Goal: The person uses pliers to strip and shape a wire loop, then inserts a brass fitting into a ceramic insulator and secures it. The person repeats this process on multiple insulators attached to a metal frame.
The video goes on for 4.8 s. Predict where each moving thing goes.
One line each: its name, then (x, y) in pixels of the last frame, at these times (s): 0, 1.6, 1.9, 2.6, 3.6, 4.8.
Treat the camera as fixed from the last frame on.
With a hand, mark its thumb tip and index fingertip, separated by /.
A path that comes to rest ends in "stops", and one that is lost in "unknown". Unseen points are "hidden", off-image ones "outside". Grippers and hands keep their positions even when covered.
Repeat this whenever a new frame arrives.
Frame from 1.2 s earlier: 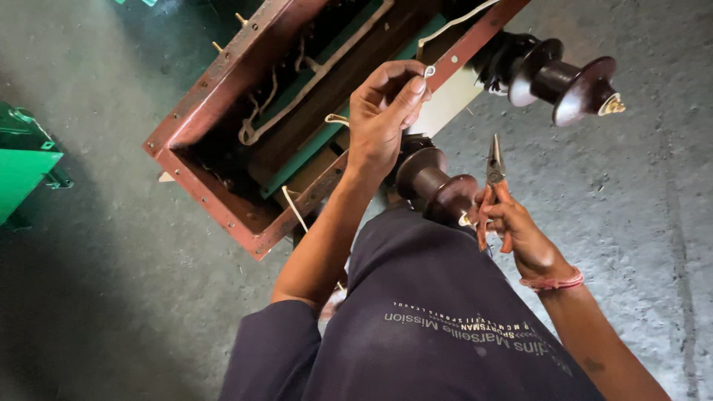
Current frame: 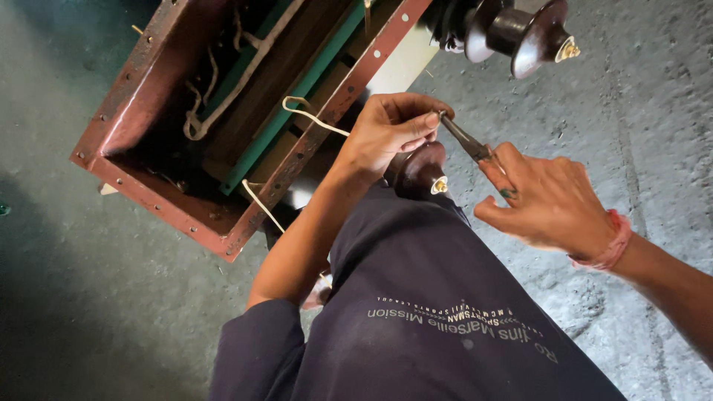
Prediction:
orange-handled needle-nose pliers: (486, 159) (460, 111) (443, 98) (452, 134) (440, 174) (429, 205)
cream-sleeved wire with looped end: (340, 131) (393, 58) stops
cream-sleeved wire with looped end: (276, 224) (276, 224) (276, 224) (300, 155) (358, 145) (364, 154)
right hand: (490, 201)/(507, 177) (464, 122)/(456, 126) (443, 115)/(442, 106) (439, 163)/(438, 151) (427, 183)/(432, 172) (427, 201)/(412, 203)

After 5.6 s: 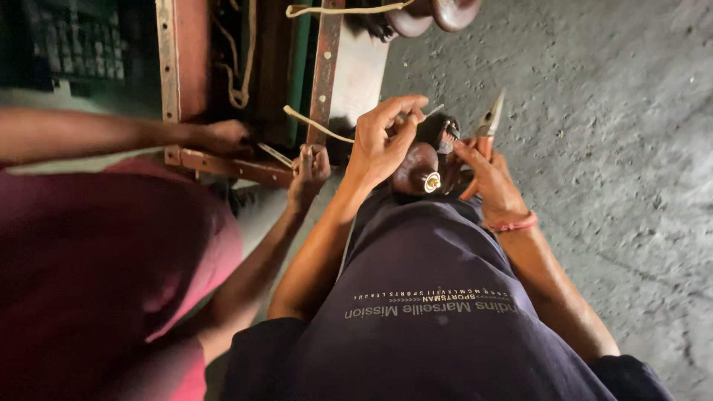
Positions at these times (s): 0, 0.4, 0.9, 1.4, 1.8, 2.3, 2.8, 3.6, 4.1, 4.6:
orange-handled needle-nose pliers: (485, 139) (512, 99) (538, 86) (517, 67) (486, 73) (475, 71) (477, 66) (467, 80) (470, 82) (492, 80)
cream-sleeved wire with looped end: (340, 138) (339, 118) (369, 87) (359, 77) (337, 87) (321, 103) (315, 110) (320, 106) (324, 106) (351, 70)
left hand: (412, 121)/(420, 107) (424, 109)/(427, 104) (458, 63)/(467, 45) (459, 60)/(459, 43) (434, 65)/(430, 48) (422, 74)/(418, 54) (422, 75)/(417, 53) (416, 76)/(415, 58) (420, 78)/(421, 62) (438, 89)/(439, 66)
right hand: (465, 145)/(458, 150) (484, 126)/(484, 123) (509, 122)/(512, 121) (515, 81)/(521, 52) (486, 85)/(484, 48) (477, 81)/(470, 50) (476, 78)/(477, 44) (468, 90)/(461, 57) (461, 91)/(464, 66) (501, 126)/(488, 96)

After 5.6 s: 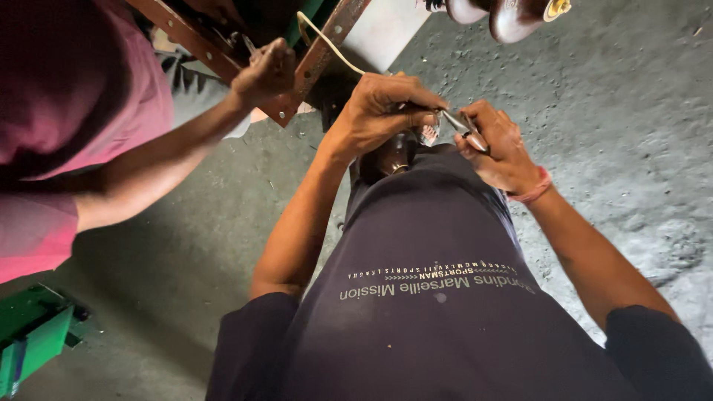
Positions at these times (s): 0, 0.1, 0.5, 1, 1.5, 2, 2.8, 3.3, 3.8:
cream-sleeved wire with looped end: (356, 69) (355, 69) (353, 74) (350, 76) (351, 85) (349, 84) (347, 86) (346, 89) (344, 91)
right hand: (456, 142)/(461, 123) (451, 135)/(458, 120) (453, 146)/(454, 131) (452, 148)/(463, 133) (446, 138)/(457, 132) (452, 137)/(459, 129) (438, 166)/(444, 150) (439, 163)/(447, 150) (437, 139)/(453, 132)

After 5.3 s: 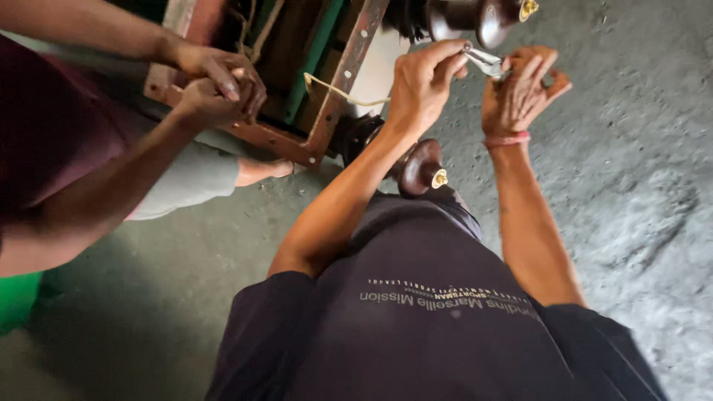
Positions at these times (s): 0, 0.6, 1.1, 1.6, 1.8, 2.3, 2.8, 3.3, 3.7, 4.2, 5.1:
orange-handled needle-nose pliers: (496, 69) (496, 121) (475, 73) (493, 75) (488, 72) (487, 76) (492, 82) (485, 80) (483, 82) (491, 73) (490, 87)
cream-sleeved wire with looped end: (368, 104) (364, 80) (382, 72) (385, 74) (388, 69) (388, 75) (390, 59) (390, 54) (390, 56) (389, 64) (387, 50)
left hand: (462, 63)/(467, 49) (444, 36)/(452, 33) (459, 35)/(461, 24) (463, 39)/(464, 27) (465, 37)/(468, 24) (467, 45)/(467, 33) (470, 35)/(470, 18) (469, 36)/(469, 24) (469, 38)/(469, 25) (468, 54)/(472, 41) (464, 39)/(461, 27)
right hand: (496, 79)/(525, 63) (483, 140)/(485, 137) (472, 97)/(474, 81) (490, 103)/(493, 102) (486, 100)/(482, 85) (481, 107)/(489, 90) (490, 114)/(480, 97) (484, 107)/(488, 87) (482, 107)/(479, 89) (476, 95)/(494, 96) (490, 118)/(488, 101)

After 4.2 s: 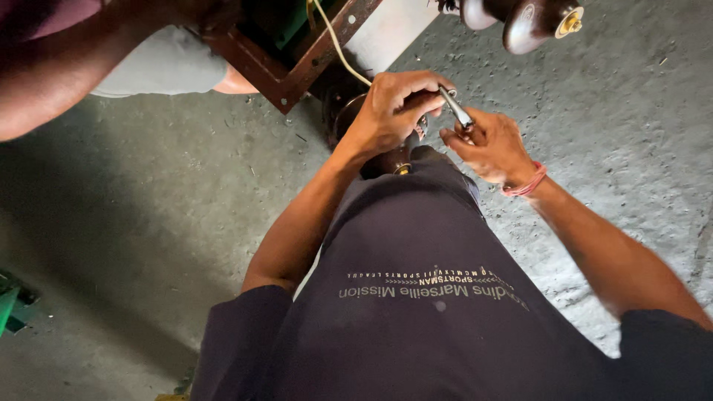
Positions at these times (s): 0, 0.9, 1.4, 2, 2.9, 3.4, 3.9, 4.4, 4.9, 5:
orange-handled needle-nose pliers: (466, 120) (458, 134) (448, 141) (451, 157) (472, 173) (467, 177) (451, 134) (450, 124) (447, 113) (444, 115)
cream-sleeved wire with looped end: (362, 79) (360, 67) (350, 69) (359, 80) (358, 80) (350, 66) (350, 74) (340, 73) (318, 61) (330, 66)
left hand: (442, 99)/(451, 86) (438, 84)/(443, 69) (426, 94)/(435, 76) (430, 115)/(440, 99) (435, 110)/(444, 99) (428, 94)/(434, 86) (429, 99)/(436, 86) (423, 99)/(427, 93) (418, 85)/(423, 67) (420, 75)/(427, 58)
right hand: (444, 137)/(462, 142) (447, 165)/(452, 147) (444, 174)/(437, 159) (441, 182)/(443, 181) (464, 194)/(468, 190) (437, 199)/(444, 201) (444, 163)/(454, 132) (442, 153)/(447, 134) (426, 146)/(446, 126) (427, 147)/(440, 129)

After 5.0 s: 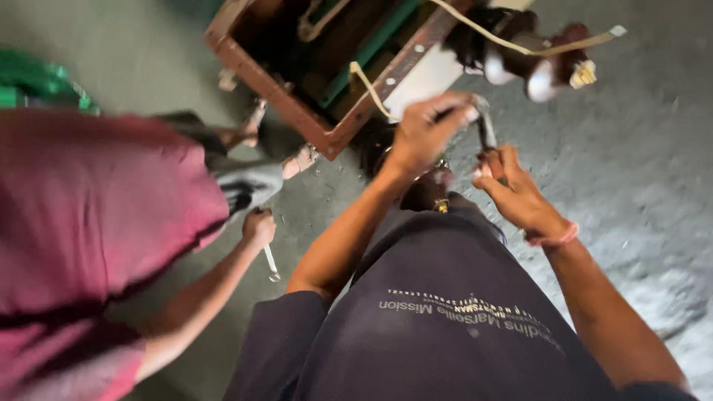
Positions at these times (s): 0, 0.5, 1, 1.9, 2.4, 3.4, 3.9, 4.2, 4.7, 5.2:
orange-handled needle-nose pliers: (489, 150) (510, 195) (510, 153) (546, 163) (539, 150) hidden hidden hidden hidden (552, 201)
cream-sleeved wire with looped end: (385, 113) (413, 104) (412, 111) (417, 109) (408, 110) (466, 125) (465, 103) (457, 111) (478, 128) (428, 52)
left hand: (469, 116)/(473, 102) (497, 93)/(498, 85) (497, 110)/(499, 100) (503, 123)/(515, 111) (497, 119)/(509, 99) (556, 116)/(567, 92) (560, 91)/(567, 64) (560, 103)/(567, 80) (587, 112)/(597, 104) (529, 40)/(534, 31)
right hand: (475, 179)/(485, 163) (491, 206)/(491, 201) (497, 176)/(515, 154) (531, 204)/(545, 187) (527, 200)/(535, 166) (460, 160)/(457, 128) (457, 162)/(456, 138) (448, 149)/(446, 130) (461, 139)/(461, 132) (538, 209)/(535, 206)

